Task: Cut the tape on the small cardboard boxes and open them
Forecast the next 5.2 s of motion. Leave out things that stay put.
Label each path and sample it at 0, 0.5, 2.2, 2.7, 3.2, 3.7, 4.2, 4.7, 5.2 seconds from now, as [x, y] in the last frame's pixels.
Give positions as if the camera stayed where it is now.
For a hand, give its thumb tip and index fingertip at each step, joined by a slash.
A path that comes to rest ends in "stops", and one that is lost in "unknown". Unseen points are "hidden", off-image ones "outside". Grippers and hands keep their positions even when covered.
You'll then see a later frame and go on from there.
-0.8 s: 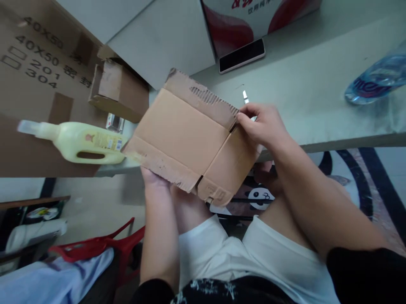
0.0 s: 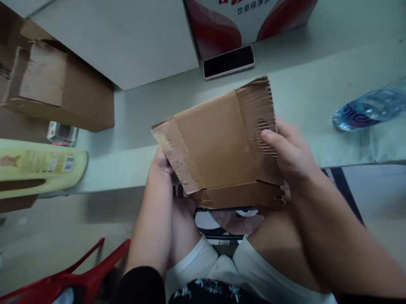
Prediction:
small taped cardboard box: [219, 145] [225, 151] [150, 154] [195, 69] outside outside hidden hidden hidden
small brown cardboard box with torn flaps: [60, 89] [60, 89] [60, 89] [60, 89] [60, 89] [60, 89] [74, 95] [146, 145] [177, 150]
left hand: [175, 131]/[186, 136] [180, 128]/[189, 129] [145, 126]/[154, 127] [145, 126]/[149, 131] [147, 122]/[151, 127] [112, 143]/[116, 146] [88, 157]/[90, 160] [44, 173]/[57, 170] [52, 157]/[75, 162]
right hand: [258, 131]/[248, 126] [257, 136]/[266, 101] [240, 182]/[256, 184] unknown

